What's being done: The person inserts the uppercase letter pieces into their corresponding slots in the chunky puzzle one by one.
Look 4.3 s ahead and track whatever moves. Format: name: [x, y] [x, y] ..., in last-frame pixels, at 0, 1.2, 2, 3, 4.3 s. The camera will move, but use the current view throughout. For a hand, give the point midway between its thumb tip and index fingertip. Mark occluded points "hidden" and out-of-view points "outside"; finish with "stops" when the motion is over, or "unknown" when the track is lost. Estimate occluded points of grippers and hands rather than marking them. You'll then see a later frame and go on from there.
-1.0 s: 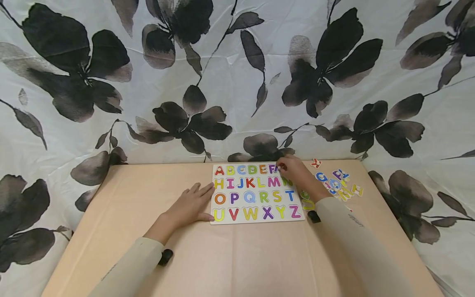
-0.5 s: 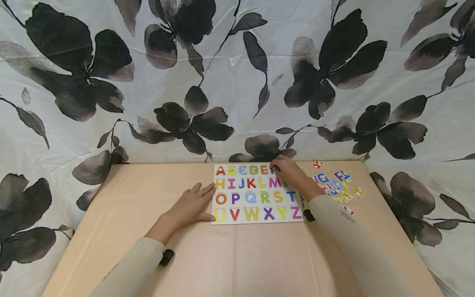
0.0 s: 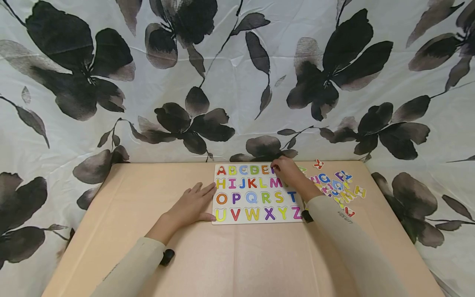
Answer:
blue letter G piece: [324, 178] [324, 178] [324, 180] [302, 173] [285, 169]
right hand: [271, 169] [319, 173] [324, 181] [302, 173] [283, 170]

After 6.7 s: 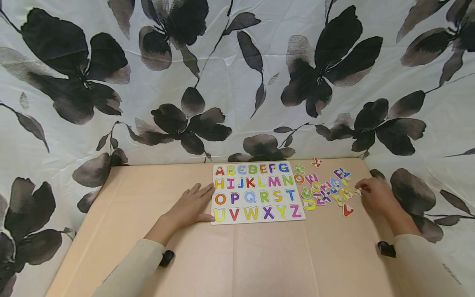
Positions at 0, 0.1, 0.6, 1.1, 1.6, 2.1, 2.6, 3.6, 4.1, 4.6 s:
yellow letter H piece: [357, 191] [357, 191] [343, 182] [317, 179] [289, 178] [260, 176] [231, 177] [218, 183] stops
right hand: [359, 190] [360, 189] [345, 181] [319, 179] [290, 179] [260, 176] [230, 178] [215, 186] [219, 182] [246, 176]

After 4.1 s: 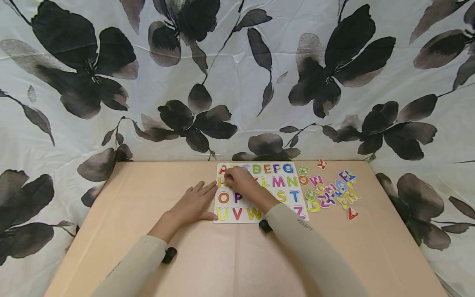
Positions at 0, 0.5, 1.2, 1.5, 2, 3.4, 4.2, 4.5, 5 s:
magenta letter I piece: [330, 190] [330, 190] [330, 190] [330, 190] [329, 190] [301, 181] [256, 176] [240, 179] [234, 180]
right hand: [223, 180] [250, 175] [310, 179] [330, 184] [330, 189] [301, 180] [254, 177] [238, 180] [231, 182]

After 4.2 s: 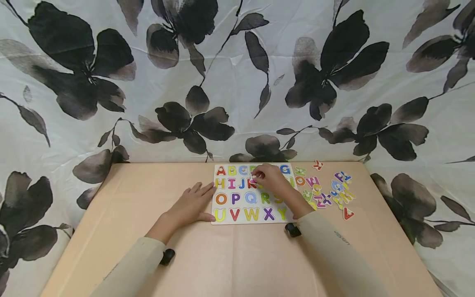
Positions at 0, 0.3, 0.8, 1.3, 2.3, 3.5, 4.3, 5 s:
magenta letter I piece: [254, 178] [238, 181] [232, 182] stops
blue letter J piece: [335, 194] [335, 194] [335, 194] [335, 194] [335, 194] [335, 194] [334, 191] [314, 183]
right hand: [251, 178] [235, 182] [229, 183] [227, 183] [239, 181] [332, 183] [336, 192] [315, 184]

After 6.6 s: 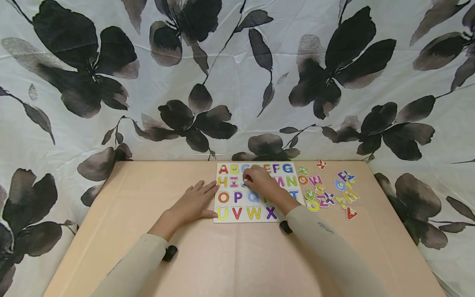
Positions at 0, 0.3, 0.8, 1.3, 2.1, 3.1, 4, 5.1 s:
red letter K piece: [321, 164] [321, 164] [321, 164] [321, 164] hidden [322, 168] [316, 171] [275, 175]
right hand: [242, 182] [241, 183] [241, 183] [244, 180] [304, 167] [324, 170] [315, 172] [273, 178]

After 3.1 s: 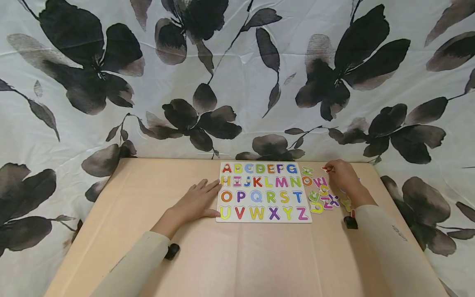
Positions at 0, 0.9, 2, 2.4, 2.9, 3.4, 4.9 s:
red letter K piece: [327, 168] [320, 171] [279, 174] [263, 180] [256, 182] stops
right hand: [328, 170] [319, 172] [276, 177] [261, 178] [253, 184] [252, 185] [335, 182]

